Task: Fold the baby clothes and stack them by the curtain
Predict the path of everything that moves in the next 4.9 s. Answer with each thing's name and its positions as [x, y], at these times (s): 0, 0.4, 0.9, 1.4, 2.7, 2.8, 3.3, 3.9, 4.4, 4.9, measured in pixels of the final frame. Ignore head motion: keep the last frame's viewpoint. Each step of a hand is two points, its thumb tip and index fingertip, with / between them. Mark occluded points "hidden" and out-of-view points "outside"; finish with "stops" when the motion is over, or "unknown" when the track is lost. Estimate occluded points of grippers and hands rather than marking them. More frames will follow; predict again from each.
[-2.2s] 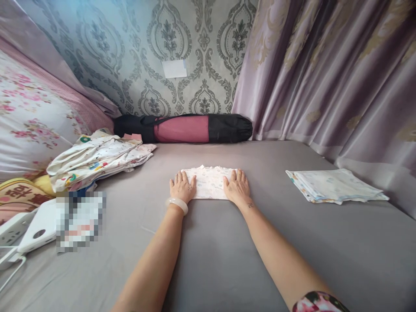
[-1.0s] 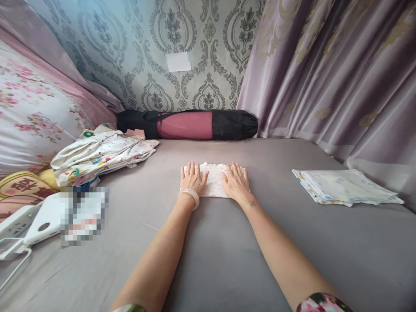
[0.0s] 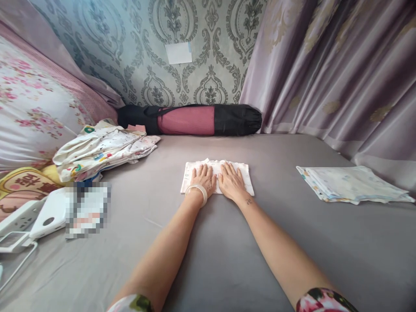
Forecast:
left hand: [215, 175]/[211, 167] [213, 171]/[213, 165] [152, 119]/[171, 114] [211, 170]/[212, 163] [214, 172]/[209, 163] [214, 173]/[209, 165] [208, 171]/[202, 164] [200, 169]/[195, 164] [199, 169]/[193, 164] [201, 173]/[196, 166]
right hand: [221, 174]/[221, 165] [217, 173]/[216, 163] [216, 171]/[213, 165] [216, 173]/[214, 163] [223, 173]/[225, 163] [223, 173]/[225, 164] [228, 172]/[232, 163] [234, 170]/[242, 163] [234, 170]/[243, 164] [232, 174]/[238, 164]

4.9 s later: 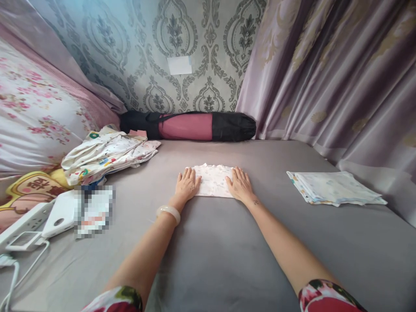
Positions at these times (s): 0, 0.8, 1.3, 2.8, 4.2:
left hand: [199, 178]/[194, 171] [211, 185]/[208, 175] [199, 180]/[198, 173] [175, 180]/[178, 171] [175, 177]/[178, 169]
right hand: [228, 178]/[233, 170] [218, 178]/[220, 170] [206, 178]/[208, 168] [197, 174]/[203, 166] [190, 175]/[190, 167]

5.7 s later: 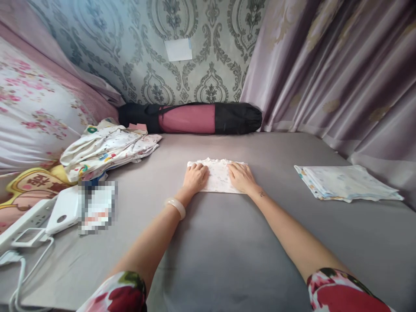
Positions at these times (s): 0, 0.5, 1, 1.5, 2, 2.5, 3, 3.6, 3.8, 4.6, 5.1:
folded pale pink-print baby garment: [218, 176] [218, 176] [218, 176] [223, 154] [219, 178] stops
left hand: [208, 172]/[207, 170] [194, 163]/[196, 163] [195, 163]/[196, 161] [195, 144]/[196, 142] [189, 182]/[196, 183] [196, 185]/[200, 185] [218, 182]/[217, 172] [214, 176]/[214, 166] [215, 176]/[214, 168] [212, 175]/[212, 168] [206, 174]/[203, 167]
right hand: [230, 171]/[227, 166] [237, 164]/[234, 163] [239, 167]/[236, 163] [250, 150]/[245, 146] [253, 186]/[243, 186] [245, 187]/[238, 187] [223, 182]/[220, 171] [218, 178]/[216, 167] [218, 178]/[216, 168] [222, 176]/[220, 167] [229, 176]/[230, 167]

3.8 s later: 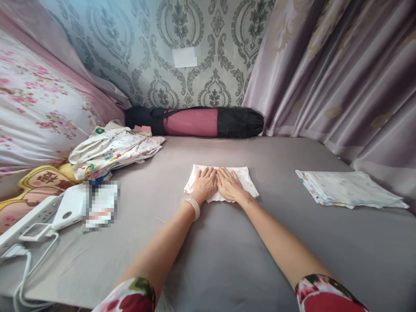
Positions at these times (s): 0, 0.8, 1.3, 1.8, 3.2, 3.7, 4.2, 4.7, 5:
left hand: [216, 178]/[216, 170] [214, 176]/[213, 170] [208, 176]/[205, 169] [201, 174]/[199, 168] [184, 168]/[187, 166] [171, 170]/[178, 172] [171, 170]/[178, 171] [171, 170]/[177, 171] [182, 169]/[187, 170]
right hand: [219, 180]/[217, 170] [223, 178]/[221, 169] [231, 178]/[232, 169] [239, 175]/[242, 167] [215, 176]/[220, 168] [204, 175]/[210, 167] [201, 174]/[205, 167] [188, 174]/[193, 166] [198, 173]/[199, 165]

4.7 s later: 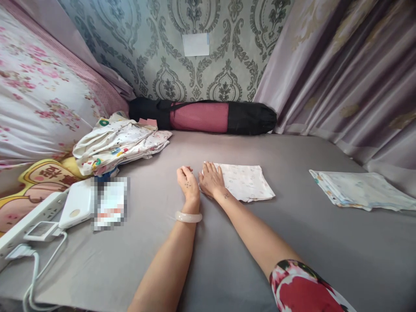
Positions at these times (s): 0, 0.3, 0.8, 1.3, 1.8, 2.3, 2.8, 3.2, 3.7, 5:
folded pale pink-print baby garment: [237, 182] [237, 182] [237, 182] [237, 182] [237, 182] [237, 182] [235, 184] [239, 185] [248, 188] [414, 186]
left hand: [183, 167]/[189, 169] [196, 167]/[200, 168] [216, 179]/[218, 172] [226, 182]/[226, 174] [231, 187]/[229, 176] [231, 188]/[230, 177] [205, 174]/[201, 177] [212, 176]/[204, 179] [219, 171]/[213, 172] [346, 177]/[342, 179]
right hand: [200, 173]/[204, 164] [211, 171]/[210, 163] [222, 176]/[222, 167] [234, 176]/[233, 168] [241, 173]/[240, 165] [248, 174]/[245, 167] [263, 176]/[261, 181] [259, 178]/[258, 182] [265, 181]/[264, 181] unknown

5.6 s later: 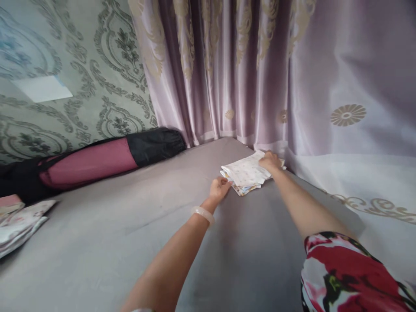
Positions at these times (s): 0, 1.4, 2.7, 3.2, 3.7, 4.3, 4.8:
folded pale pink-print baby garment: [250, 169] [50, 280] stops
white baby shirt with brown print: [20, 220] [20, 220] [20, 220] outside outside [85, 234] [145, 272]
left hand: [233, 182]/[229, 183] [48, 231]/[66, 217] outside unknown
right hand: [262, 160]/[265, 156] outside [134, 244]/[140, 226] [134, 244]/[137, 227] [134, 245]/[137, 228] [149, 210]/[153, 205] [130, 232]/[139, 222]

